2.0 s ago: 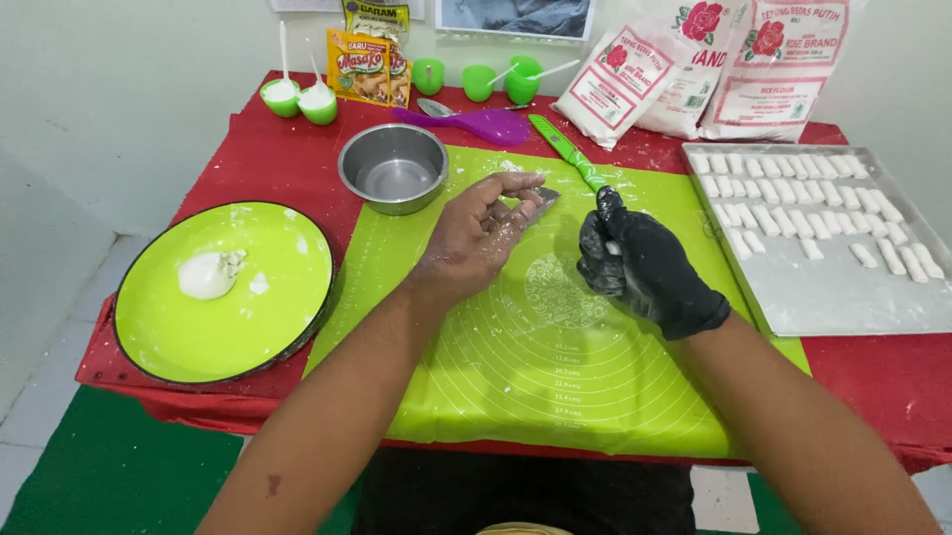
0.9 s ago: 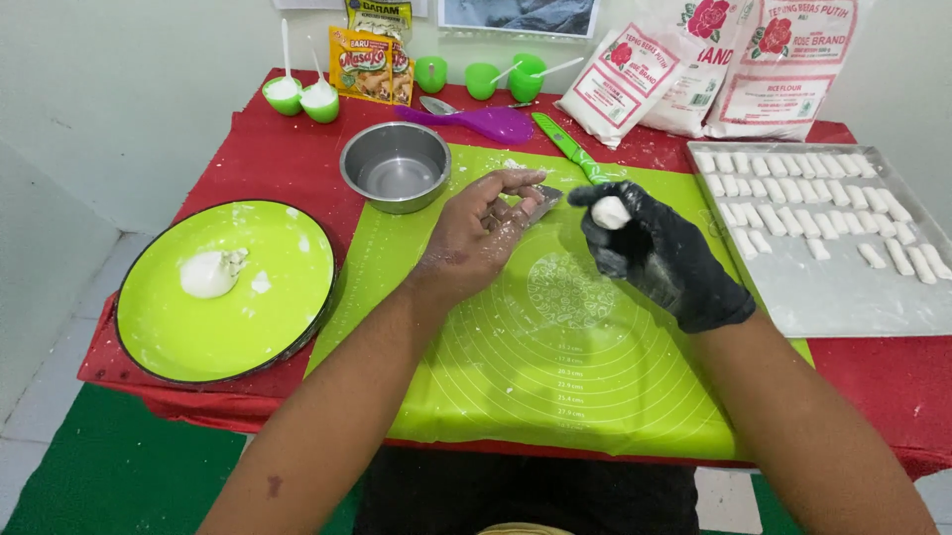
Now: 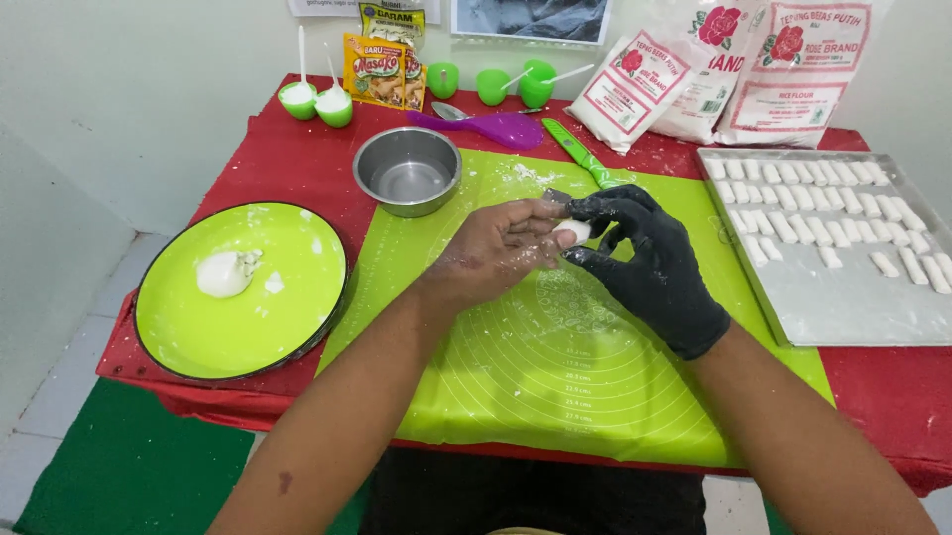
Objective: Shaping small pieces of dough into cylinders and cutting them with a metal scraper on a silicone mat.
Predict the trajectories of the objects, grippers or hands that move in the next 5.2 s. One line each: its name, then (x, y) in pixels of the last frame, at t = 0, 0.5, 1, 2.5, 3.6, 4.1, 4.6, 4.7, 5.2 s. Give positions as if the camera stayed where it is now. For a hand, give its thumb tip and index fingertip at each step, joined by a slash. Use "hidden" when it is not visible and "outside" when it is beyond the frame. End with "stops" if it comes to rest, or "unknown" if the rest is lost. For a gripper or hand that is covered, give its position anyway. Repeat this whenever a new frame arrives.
small white dough ball: (573, 232) (490, 146) (414, 154) (444, 127) hidden hidden hidden hidden hidden
metal scraper with wooden handle: (553, 199) (553, 199) (553, 199) (553, 199) (535, 224) (548, 185) (598, 154) (618, 157) (626, 181)
left hand: (565, 236)/(563, 213) (494, 164)/(486, 133) (406, 169)/(416, 152) (426, 124)/(431, 123) (536, 251)/(517, 224) (539, 194)/(530, 174) (559, 182)/(545, 173) (552, 190)/(538, 174) (544, 190)/(537, 173)
right hand: (564, 251)/(574, 208) (578, 234)/(598, 173) (581, 234)/(589, 181) (578, 236)/(574, 193) (640, 182)/(651, 230) (577, 227)/(563, 234) (597, 218)/(615, 216) (624, 215)/(643, 207) (643, 186)/(652, 159)

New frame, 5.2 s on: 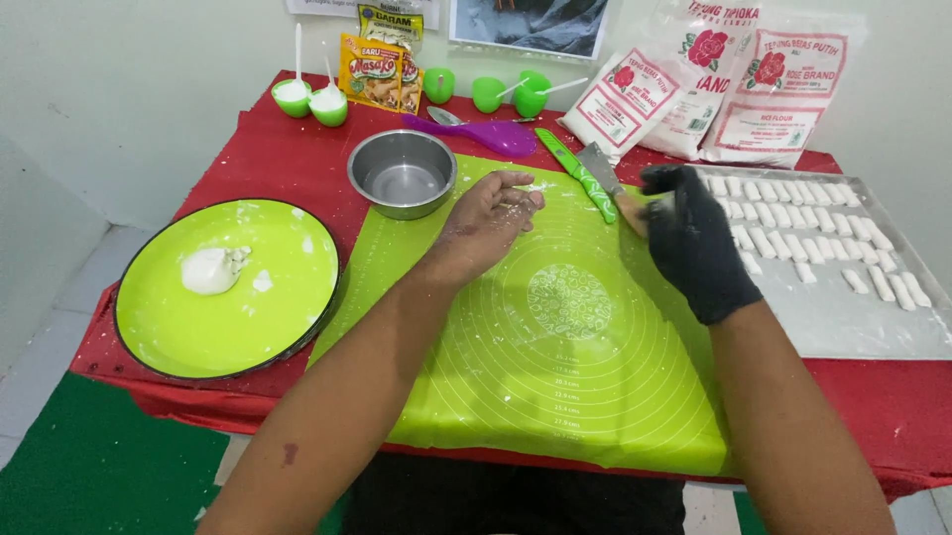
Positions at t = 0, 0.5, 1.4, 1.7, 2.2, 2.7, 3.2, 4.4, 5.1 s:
small white dough ball: hidden (577, 249) (596, 258) (599, 232) (633, 257) (599, 225) (578, 243) (578, 223) (577, 234)
left hand: (536, 198)/(530, 182) (529, 191)/(533, 166) (528, 190)/(534, 167) (526, 187)/(533, 163) (529, 189)/(538, 167) (539, 194)/(542, 170) (575, 237)/(586, 236) (576, 237)/(586, 204) (585, 261)/(581, 198)
right hand: (631, 198)/(640, 173) (559, 254)/(540, 253) (584, 208)/(593, 255) (562, 243)/(561, 224) (636, 193)/(627, 264) (583, 226)/(571, 202) (560, 247)/(558, 188) (582, 228)/(569, 227) (554, 235)/(551, 213)

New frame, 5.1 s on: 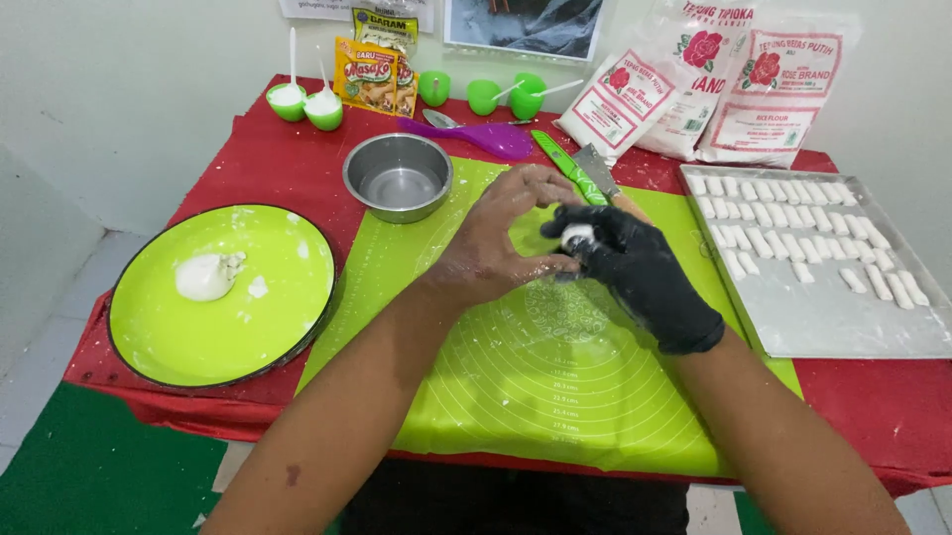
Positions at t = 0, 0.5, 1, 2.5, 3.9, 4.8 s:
small white dough ball: (577, 235) (605, 251) (632, 266) (561, 256) (558, 263) (624, 270)
left hand: (586, 262)/(581, 199) (542, 197)/(549, 167) (533, 187)/(543, 161) (529, 183)/(540, 162) (523, 177)/(529, 156) (516, 172)/(523, 150)
right hand: (553, 236)/(550, 215) (640, 200)/(646, 272) (644, 190)/(630, 278) (547, 268)/(543, 229) (549, 270)/(537, 241) (636, 221)/(635, 188)

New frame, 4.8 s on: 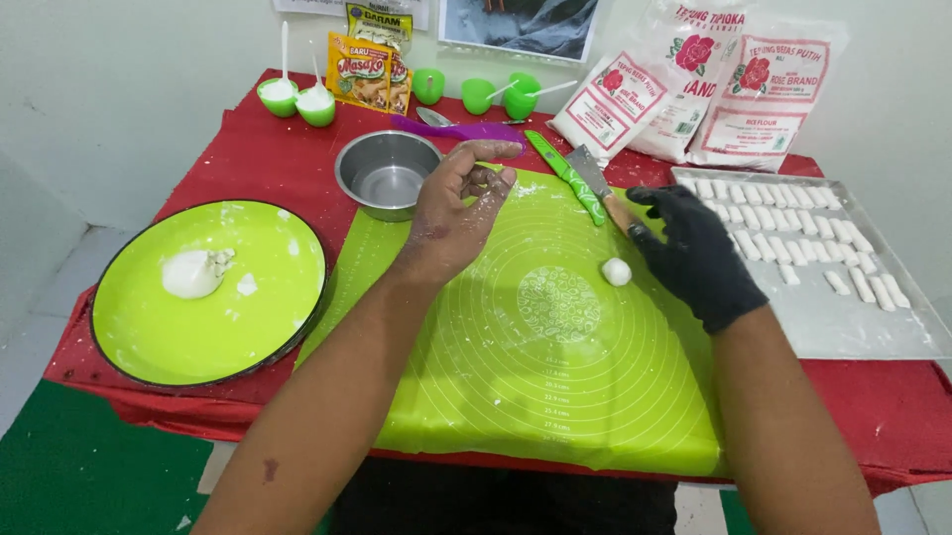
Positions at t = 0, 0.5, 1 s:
metal scraper with wooden handle: (607, 195) (635, 173) (590, 260)
left hand: (510, 170)/(517, 149) (503, 165)/(513, 118) (475, 390)/(432, 291)
right hand: (628, 221)/(628, 189) (662, 208)/(647, 171) (618, 291)/(597, 245)

